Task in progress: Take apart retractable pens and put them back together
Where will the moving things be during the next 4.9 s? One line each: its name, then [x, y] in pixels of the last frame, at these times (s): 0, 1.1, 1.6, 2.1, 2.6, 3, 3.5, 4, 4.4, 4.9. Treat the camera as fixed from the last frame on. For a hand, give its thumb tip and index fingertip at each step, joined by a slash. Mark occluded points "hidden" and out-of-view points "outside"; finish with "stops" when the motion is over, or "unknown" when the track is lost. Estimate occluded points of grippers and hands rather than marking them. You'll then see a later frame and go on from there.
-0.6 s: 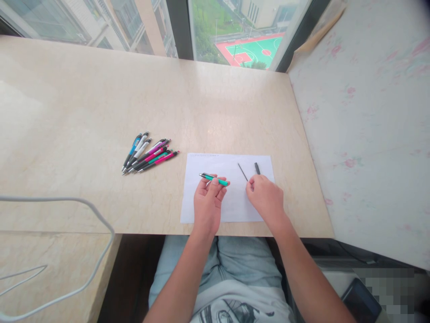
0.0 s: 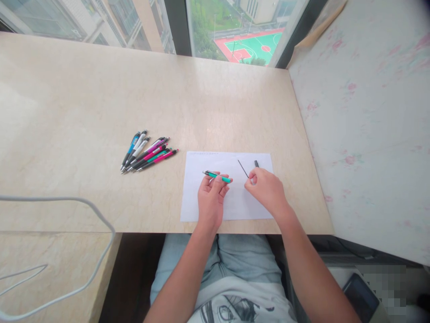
thin ink refill: [244, 170] [241, 183] [238, 185] [239, 186] [240, 186] [238, 186] stops
right hand: [253, 181]/[251, 180] [259, 188]/[253, 189] [250, 189]/[244, 191] [251, 189]/[246, 191] [251, 190]/[246, 192] [249, 190]/[243, 192] [243, 192]/[241, 190] [242, 192]/[237, 192] stops

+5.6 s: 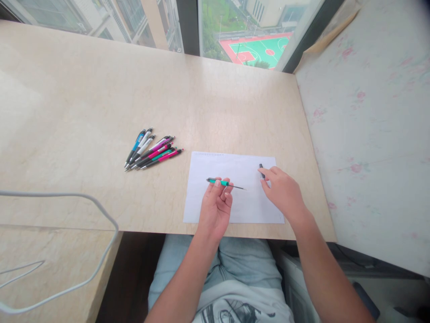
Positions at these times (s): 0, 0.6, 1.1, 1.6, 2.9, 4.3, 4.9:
green pen barrel: [218, 182] [219, 182] [219, 183] [218, 182] [217, 182] [230, 187] [226, 185]
thin ink refill: [238, 188] [238, 188] [239, 188] [239, 187] [240, 188] [250, 191] [246, 187]
small metal pen spring: hidden hidden [255, 183] [253, 189] [250, 191] [255, 192] [250, 188]
left hand: [219, 181]/[219, 181] [220, 181]/[221, 181] [221, 181]/[222, 181] [221, 181]/[219, 180] [222, 181]/[218, 181] [233, 187]/[233, 187] [228, 185]/[229, 186]
right hand: [265, 180]/[260, 172] [265, 178]/[259, 173] [258, 183]/[255, 184] [258, 191]/[257, 192] [257, 194]/[256, 197] [254, 195]/[254, 197] [263, 185]/[259, 180]

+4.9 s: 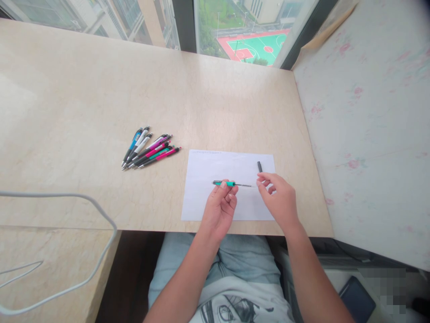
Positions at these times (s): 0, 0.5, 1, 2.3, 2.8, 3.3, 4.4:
black pen grip section: [260, 169] [259, 170] [268, 183] [249, 188] [249, 189] [250, 191] [249, 192]
right hand: [261, 182]/[257, 178] [265, 177]/[264, 177] [279, 186]/[278, 181] [259, 192]/[256, 188] [260, 192]/[257, 190] [262, 187]/[260, 203] [259, 192]/[254, 204]

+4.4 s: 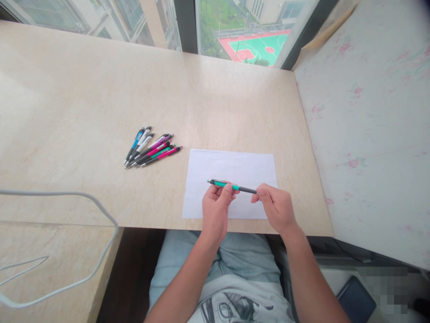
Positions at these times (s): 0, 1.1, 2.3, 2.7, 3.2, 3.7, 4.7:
green pen barrel: [224, 185] [223, 185] [224, 180] [240, 188] [265, 183] [284, 184] [294, 187]
black pen grip section: [249, 190] [247, 190] [242, 198] [236, 216] [250, 196] [260, 195] [273, 198]
left hand: [230, 184]/[229, 185] [230, 184]/[229, 185] [230, 185]/[233, 184] [239, 189]/[248, 198] [247, 195]/[252, 206] [194, 178]/[196, 175] [198, 179]/[200, 179]
right hand: [258, 190]/[254, 202] [258, 191]/[255, 201] [248, 197]/[250, 216] [255, 187]/[246, 191] [272, 175]/[266, 180] [299, 171]/[295, 189] [297, 176]/[299, 165]

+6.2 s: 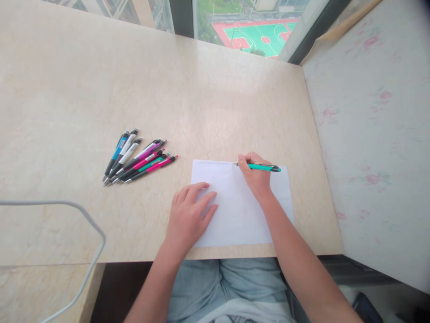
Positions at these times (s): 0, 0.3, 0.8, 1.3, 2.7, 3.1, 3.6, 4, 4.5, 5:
green pen barrel: [265, 168] [263, 167] [265, 167] [287, 165] [268, 189] [261, 184] [321, 171] [321, 172] [327, 174] [328, 173]
black pen grip section: [243, 165] [242, 165] [243, 166] [261, 157] [269, 214] [264, 208] hidden hidden hidden hidden
right hand: [241, 156]/[245, 168] [240, 156]/[243, 168] [239, 156]/[245, 169] [268, 145]/[263, 158] [261, 200]/[261, 178] [256, 197]/[256, 191] [322, 184]/[320, 177] [325, 188]/[324, 183] [330, 188]/[330, 188] [327, 189]/[326, 183]

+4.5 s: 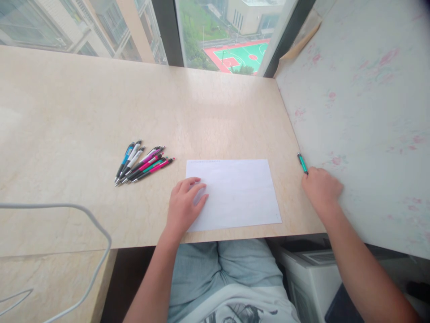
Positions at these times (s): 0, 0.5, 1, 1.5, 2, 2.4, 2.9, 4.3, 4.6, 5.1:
pink pen with black grip: [154, 170] [154, 170] [154, 170] [154, 170] [157, 169] [161, 176] [188, 183] [216, 189] [219, 191] [220, 180]
left hand: [204, 194]/[204, 188] [204, 194]/[204, 188] [205, 194]/[205, 188] [203, 193]/[204, 188] [158, 179]/[158, 171] [158, 177]/[160, 174] [191, 185]/[181, 163] [217, 188]/[209, 178] [213, 191]/[211, 188] [213, 182]/[212, 179]
right hand: [307, 175]/[309, 176] [305, 176]/[305, 172] [284, 178]/[281, 173] [254, 183]/[250, 178] [255, 182]/[249, 178] [255, 182]/[249, 178] [254, 182]/[249, 179] [235, 192]/[232, 206] [240, 185]/[240, 205] [237, 173]/[235, 189]

